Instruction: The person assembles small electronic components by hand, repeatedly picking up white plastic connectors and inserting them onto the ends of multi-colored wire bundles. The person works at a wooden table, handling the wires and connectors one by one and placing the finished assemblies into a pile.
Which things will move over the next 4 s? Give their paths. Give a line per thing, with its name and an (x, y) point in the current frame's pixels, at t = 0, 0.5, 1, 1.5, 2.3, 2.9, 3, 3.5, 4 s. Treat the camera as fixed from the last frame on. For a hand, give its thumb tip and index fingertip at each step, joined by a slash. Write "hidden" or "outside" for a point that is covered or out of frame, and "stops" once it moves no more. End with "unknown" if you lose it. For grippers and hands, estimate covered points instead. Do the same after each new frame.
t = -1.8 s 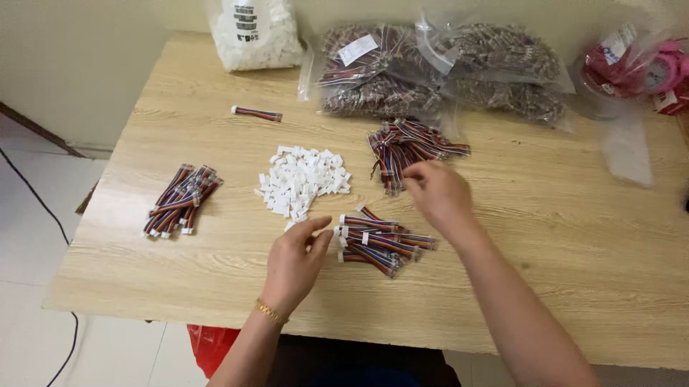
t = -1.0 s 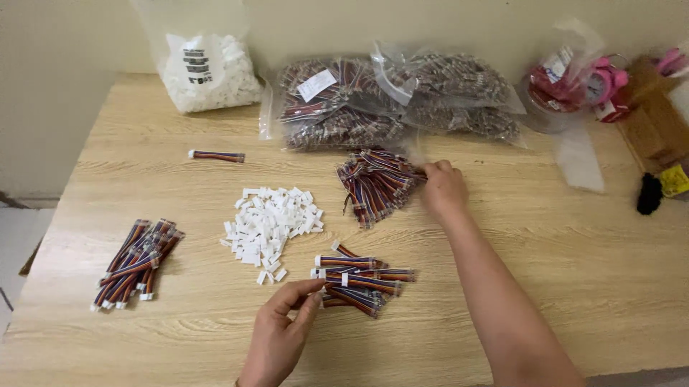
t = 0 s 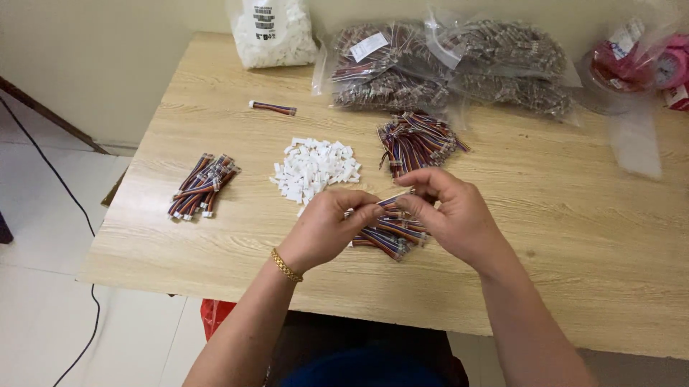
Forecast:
multi-colored ribbon wire: (392, 199) (388, 212) (403, 215) (390, 208) (387, 222) (387, 225) (388, 224) (398, 222) (401, 222)
left hand: (382, 208)/(387, 207) (389, 215)/(397, 207) (381, 225)/(387, 231) (372, 217)/(376, 224) (374, 219)/(384, 227) (381, 226)/(383, 236) (380, 225)/(383, 233) (360, 191)/(376, 208) (382, 211)/(384, 210)
right hand: (400, 200)/(399, 180) (392, 203)/(390, 178) (421, 195)/(423, 168) (407, 201)/(400, 176) (395, 227)/(403, 238) (387, 234)/(396, 244) (388, 231)/(398, 243) (390, 219)/(398, 234) (387, 220)/(396, 236)

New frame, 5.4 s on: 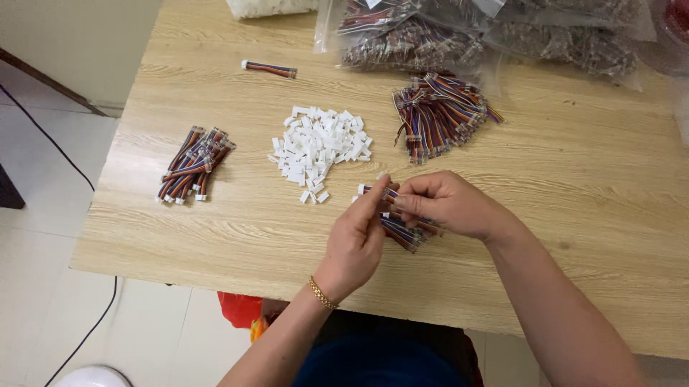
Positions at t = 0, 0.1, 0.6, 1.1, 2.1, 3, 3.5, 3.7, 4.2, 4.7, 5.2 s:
multi-colored ribbon wire: (411, 209) (412, 209) (402, 215) (397, 215) (387, 236) (386, 241) stops
small white plastic connector: (323, 197) (323, 197) hidden hidden (371, 238) (362, 230) (364, 233) (363, 231) (362, 229) stops
left hand: (373, 219)/(387, 178) (375, 222)/(388, 179) (323, 207)/(320, 200) (332, 201)/(328, 194) (367, 241)/(374, 225) (353, 232)/(365, 213) (356, 233)/(367, 213) (355, 232)/(365, 213) stops
right hand: (396, 202)/(398, 213) (395, 201)/(399, 212) (401, 211)/(403, 223) (387, 213)/(391, 221) (374, 230)/(376, 242) (383, 243)/(383, 252) (385, 240)/(386, 252) (380, 243)/(384, 254) (380, 239)/(384, 255) (382, 242)/(387, 256) (381, 244)/(390, 259)

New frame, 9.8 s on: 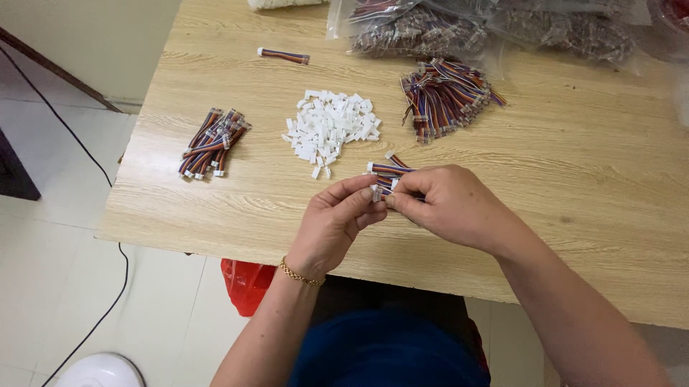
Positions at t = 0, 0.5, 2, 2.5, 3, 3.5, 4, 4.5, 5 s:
multi-colored ribbon wire: (396, 200) (396, 200) (396, 199) (397, 200) (394, 199) (393, 201) (408, 199) (431, 195) (404, 184)
small white plastic connector: (375, 192) (375, 194) (376, 192) (378, 194) (375, 191) (375, 194) (390, 192) (413, 188) (386, 178)
left hand: (369, 193)/(375, 180) (370, 194)/(375, 181) (370, 192)/(375, 179) (371, 195)/(374, 182) (371, 195)/(373, 180) (375, 196)/(376, 186) (389, 195)/(392, 183) (413, 189)/(416, 177) (382, 181)/(387, 172)
right hand: (396, 202)/(401, 211) (395, 200)/(401, 210) (395, 198)/(395, 204) (395, 201)/(397, 205) (394, 200)/(399, 205) (394, 204)/(402, 209) (409, 201)/(417, 209) (437, 196)/(443, 204) (402, 186)/(409, 192)

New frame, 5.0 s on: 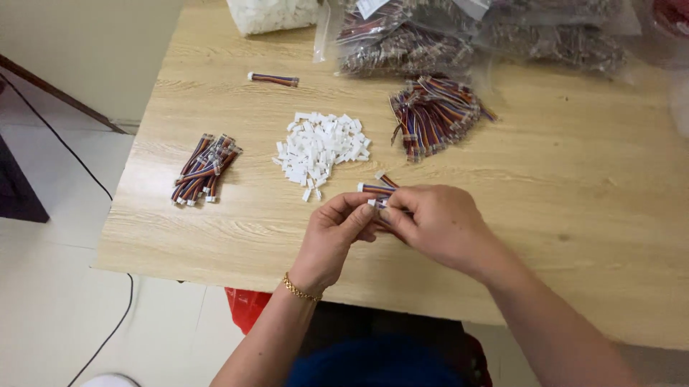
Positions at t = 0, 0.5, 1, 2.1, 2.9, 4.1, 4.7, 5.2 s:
multi-colored ribbon wire: (391, 209) (390, 191) (396, 178) (403, 182) stops
small white plastic connector: (372, 203) (373, 186) (379, 170) (386, 174) stops
left hand: (369, 205)/(375, 196) (373, 191)/(376, 181) (373, 182)/(370, 160) (381, 184)/(384, 163) (380, 187)/(379, 174) stops
right hand: (388, 213)/(396, 218) (389, 195)/(394, 202) (396, 179)/(395, 191) (401, 185)/(404, 195) (400, 187)/(398, 197) (400, 180)/(397, 186) (404, 174)/(401, 177) (396, 175)/(393, 180)

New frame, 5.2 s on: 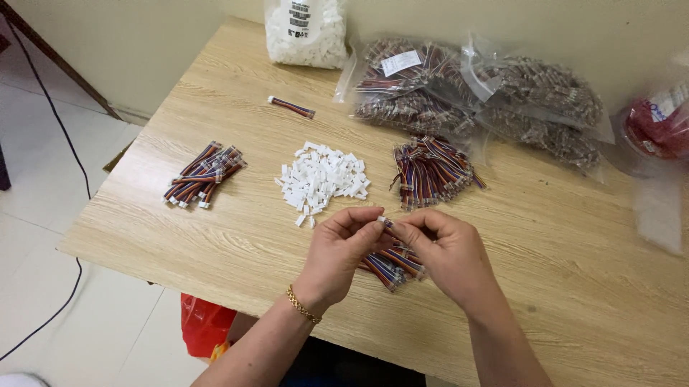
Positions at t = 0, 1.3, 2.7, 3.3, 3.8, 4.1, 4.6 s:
right hand: (395, 221)/(392, 224) (400, 219)/(398, 227) (396, 231)/(389, 231) (392, 232)/(388, 237) (390, 231)/(385, 237) (392, 229)/(386, 240) (394, 239)/(386, 249)

